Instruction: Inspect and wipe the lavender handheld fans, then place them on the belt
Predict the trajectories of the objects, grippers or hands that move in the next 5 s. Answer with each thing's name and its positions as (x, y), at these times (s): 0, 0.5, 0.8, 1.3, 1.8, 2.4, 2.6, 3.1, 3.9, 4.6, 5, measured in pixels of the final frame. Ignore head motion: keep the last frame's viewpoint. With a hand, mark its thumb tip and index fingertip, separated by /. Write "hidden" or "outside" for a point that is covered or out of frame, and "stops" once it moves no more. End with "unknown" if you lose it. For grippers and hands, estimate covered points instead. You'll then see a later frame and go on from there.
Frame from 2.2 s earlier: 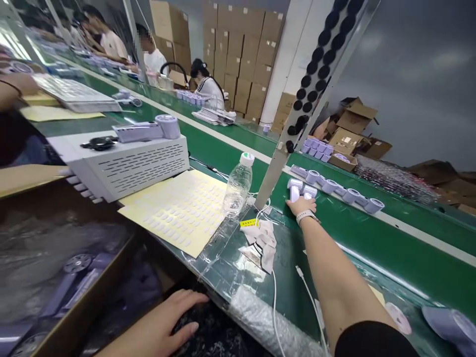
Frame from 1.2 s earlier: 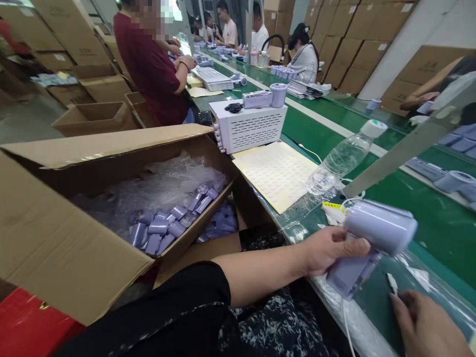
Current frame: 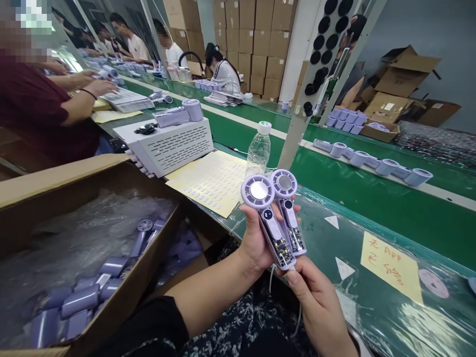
lavender handheld fan: (266, 218) (268, 227) (266, 206) (295, 217) (312, 236) (299, 225) (294, 232) (296, 229) (263, 226) (230, 217) (239, 228)
lavender handheld fan: (288, 208) (295, 213) (286, 199) (353, 245) (361, 259) (347, 258) (334, 258) (332, 251) (302, 237) (248, 215) (257, 220)
white charging cable: (296, 325) (293, 321) (309, 336) (314, 316) stops
white wiping cloth: (283, 209) (283, 209) (283, 209) (283, 209) (283, 209) (283, 209) (283, 209) (283, 209) (283, 209) (276, 225) (275, 243)
left hand: (243, 204)/(279, 221) (240, 227)/(285, 233) (250, 204)/(281, 209) (305, 233)/(304, 213) (323, 264)/(322, 238) (309, 240)/(305, 226) (305, 244)/(302, 231) (308, 243)/(300, 235) (262, 232)/(272, 235) (213, 202)/(242, 222) (220, 215)/(251, 236)
right hand: (290, 266)/(280, 275) (300, 254)/(292, 279) (332, 246)/(322, 247) (346, 259)/(338, 246) (356, 272)/(339, 263) (341, 261)/(328, 257) (331, 259)/(318, 258) (338, 257)/(321, 254) (301, 239)/(298, 220) (271, 216)/(271, 223) (263, 224)/(271, 228)

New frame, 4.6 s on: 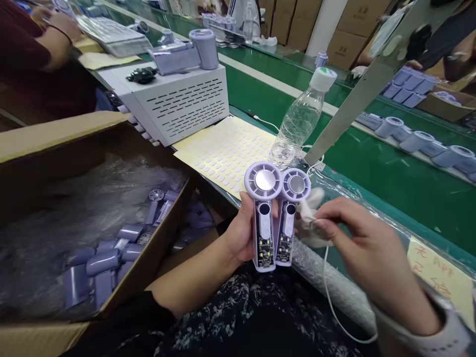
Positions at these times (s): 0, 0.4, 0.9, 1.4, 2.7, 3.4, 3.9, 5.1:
lavender handheld fan: (264, 213) (277, 230) (281, 233) (268, 224) (298, 273) (300, 235) (425, 292) (428, 302)
lavender handheld fan: (289, 213) (305, 224) (309, 226) (303, 224) (328, 297) (328, 215) outside outside
white wiping cloth: (311, 220) (311, 246) (312, 251) (342, 211) (344, 246) (357, 204) stops
left hand: (242, 190)/(277, 218) (255, 213)/(289, 239) (262, 222)/(292, 243) (243, 201)/(282, 231) (292, 236)/(310, 283) (307, 255)/(314, 231) (435, 279)/(463, 273) outside/(397, 238)
right hand: (319, 217)/(317, 226) (306, 227)/(318, 233) (305, 229)/(318, 235) (372, 186)/(373, 180) (311, 250)/(286, 202) (336, 230)/(325, 201) outside/(460, 297) outside/(457, 267)

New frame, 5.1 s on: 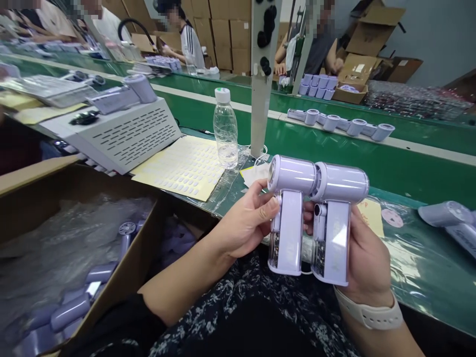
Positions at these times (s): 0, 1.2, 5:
lavender handheld fan: (289, 210) (218, 184) hidden
left hand: (289, 202)/(282, 184) (186, 137)/(223, 134) (124, 245)/(117, 244)

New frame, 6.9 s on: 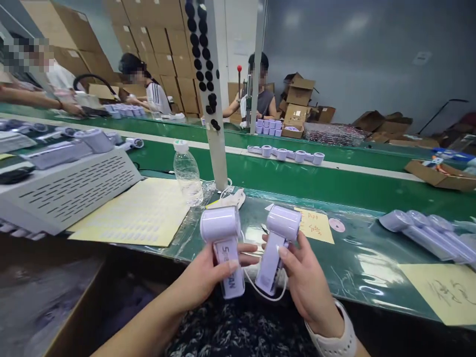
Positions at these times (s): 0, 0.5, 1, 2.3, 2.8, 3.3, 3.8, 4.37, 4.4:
lavender handheld fan: (225, 246) (226, 258) (192, 238) (164, 244) (204, 243) (213, 227) (221, 235) stops
lavender handheld fan: (277, 246) (250, 251) (213, 227) (192, 217) (225, 214) (278, 228) (264, 239) (264, 242) (264, 243)
white charging cable: (268, 297) (268, 297) (265, 309) (227, 322) (243, 243) stops
left hand: (237, 260)/(247, 241) (205, 238)/(237, 244) (158, 225)/(207, 230) (119, 252)/(190, 240) (194, 247)/(210, 234) (223, 247)/(230, 220) (232, 256)/(237, 231) (228, 258)/(232, 237) (228, 257)/(232, 236)
right hand: (277, 242)/(281, 222) (240, 251)/(249, 229) (250, 244)/(252, 248) (224, 256)/(225, 285) (244, 237)/(242, 215) (275, 238)/(266, 228) (263, 249)/(258, 231) (261, 253)/(255, 237) (260, 253)/(255, 236)

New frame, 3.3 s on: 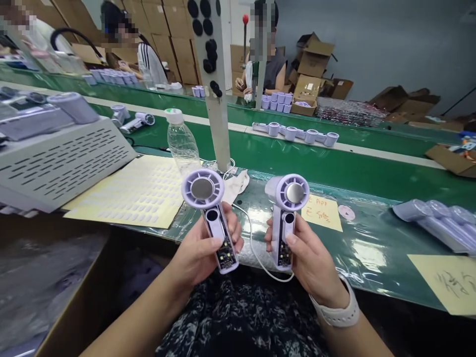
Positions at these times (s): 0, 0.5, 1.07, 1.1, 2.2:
lavender handheld fan: (212, 216) (221, 225) (221, 227) stops
lavender handheld fan: (287, 218) (270, 229) (269, 232) stops
left hand: (224, 241)/(232, 208) (234, 250)/(239, 221) (229, 252)/(234, 226) (230, 250)/(234, 225) (234, 237)/(235, 227)
right hand: (284, 229)/(273, 217) (268, 240)/(263, 220) (266, 245)/(259, 225) (266, 244)/(259, 225) (269, 240)/(261, 230)

